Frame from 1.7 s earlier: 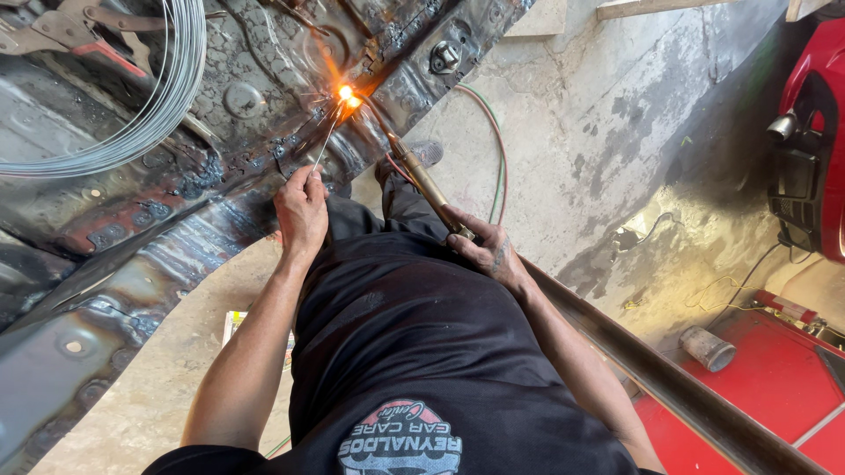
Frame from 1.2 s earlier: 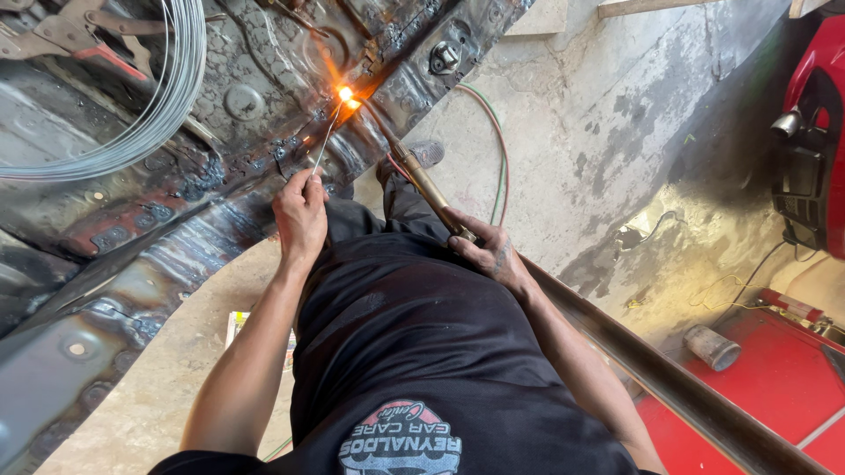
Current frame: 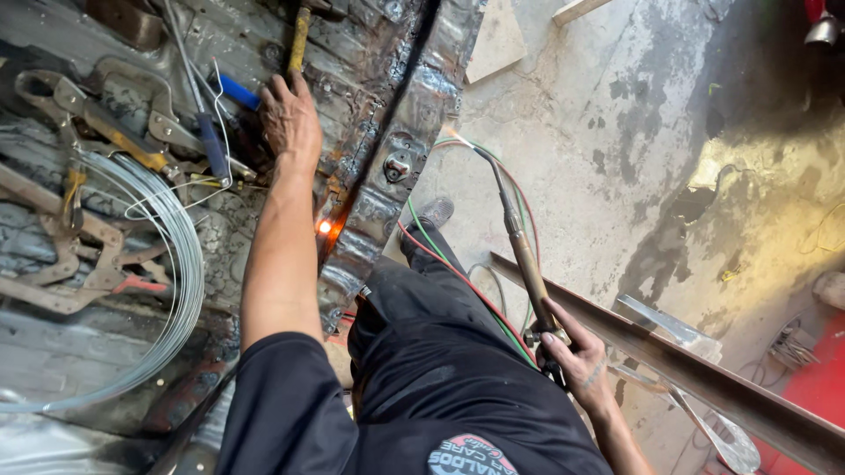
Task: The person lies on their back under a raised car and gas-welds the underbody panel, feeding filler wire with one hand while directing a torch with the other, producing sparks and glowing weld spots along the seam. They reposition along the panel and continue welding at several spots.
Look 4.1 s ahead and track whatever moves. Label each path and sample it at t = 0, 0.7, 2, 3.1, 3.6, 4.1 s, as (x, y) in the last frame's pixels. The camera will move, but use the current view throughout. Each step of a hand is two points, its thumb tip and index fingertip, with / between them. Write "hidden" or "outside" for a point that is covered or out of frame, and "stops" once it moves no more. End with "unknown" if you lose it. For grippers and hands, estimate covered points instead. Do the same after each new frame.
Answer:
brass gas welding torch: (523, 251) (511, 234) (519, 245) (520, 237) (519, 231) (521, 229)
yellow-handled hammer: (300, 40) (296, 246) (303, 251) (310, 257) (306, 247) (320, 230)
left hand: (302, 85)/(288, 42) (283, 263)/(279, 254) (291, 256)/(282, 240) (293, 258)/(287, 242) (295, 256)/(289, 239) (308, 233)/(303, 216)
right hand: (545, 338)/(549, 303) (533, 322)/(534, 283) (541, 336)/(543, 296) (543, 330)/(543, 289) stops

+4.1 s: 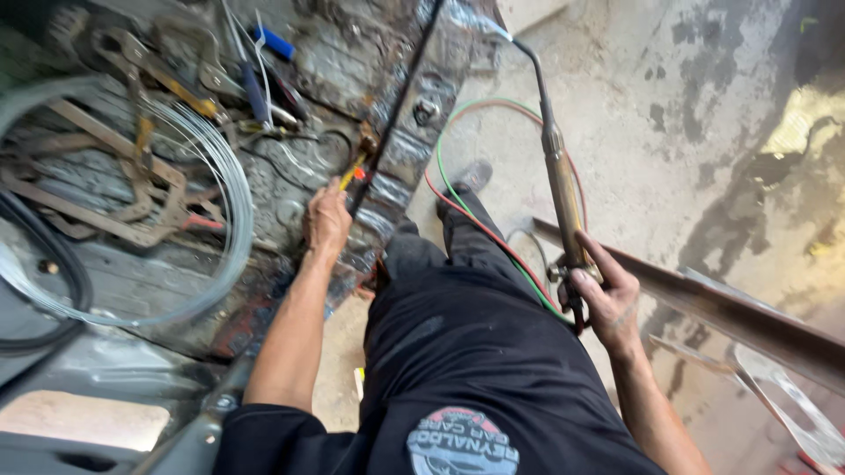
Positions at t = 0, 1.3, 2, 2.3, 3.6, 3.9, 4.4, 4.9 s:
brass gas welding torch: (557, 174) (531, 165) (478, 161) (474, 164) (463, 179) (464, 180) (475, 184) (467, 204)
thin filler wire rod: hidden (265, 168) (330, 267) (348, 289) (335, 271) (345, 266) (360, 245) (352, 257)
yellow-handled hammer: (353, 172) (325, 71) stops
left hand: (346, 186)/(341, 170) (276, 194)/(269, 178) (336, 300)/(341, 295) (376, 307)/(374, 298) (351, 312)/(340, 299) (361, 307)/(348, 293) (368, 285)/(360, 272) (360, 289)/(349, 277)
right hand: (576, 274)/(581, 234) (584, 262)/(577, 220) (569, 217)/(542, 183) (559, 226)/(539, 191) (535, 225)/(515, 193) (546, 228)/(525, 194) (567, 239)/(543, 203) (561, 255)/(533, 222)

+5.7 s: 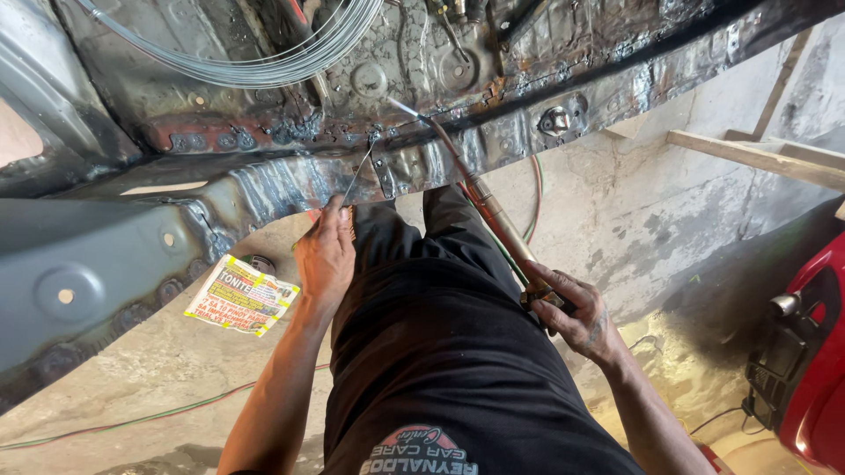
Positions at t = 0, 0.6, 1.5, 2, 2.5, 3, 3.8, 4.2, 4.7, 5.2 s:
brass gas welding torch: (490, 207) (468, 210) (424, 205) (418, 205) (417, 203) stops
thin filler wire rod: (358, 170) (318, 161) (325, 168) (312, 167) (319, 167) (323, 168) stops
left hand: (344, 212)/(340, 195) (315, 220)/(309, 201) (317, 216)/(313, 194) (314, 217)/(309, 196) (315, 217)/(310, 195) (317, 213)/(316, 192) (319, 209)/(320, 188) stops
right hand: (534, 306)/(532, 263) (511, 295)/(506, 251) (465, 269)/(457, 232) (457, 271)/(451, 233) (455, 268)/(450, 231) (460, 272)/(451, 231) (465, 264)/(456, 232) stops

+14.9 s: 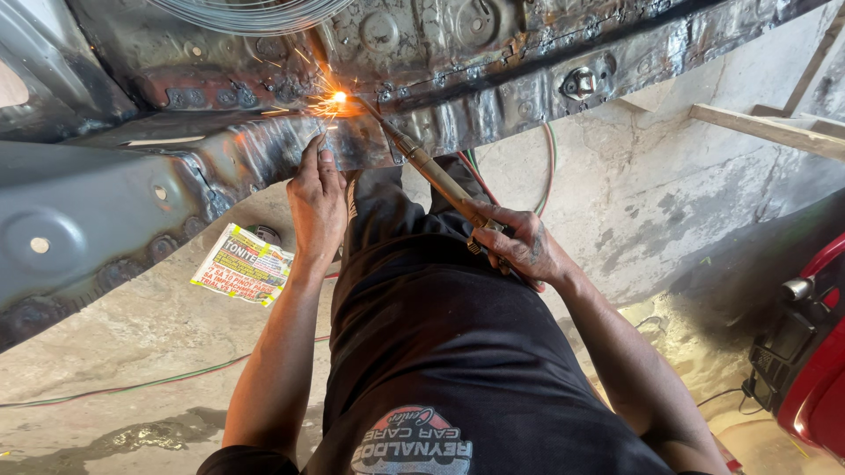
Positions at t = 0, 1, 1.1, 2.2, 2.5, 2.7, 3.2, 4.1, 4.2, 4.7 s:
left hand: (328, 151)/(325, 132) (329, 150)/(325, 132) (329, 149)/(326, 132) (331, 151)/(327, 133) (329, 151)/(327, 133) (329, 151)/(327, 133) (328, 147)/(327, 132) (323, 138)/(323, 124) stops

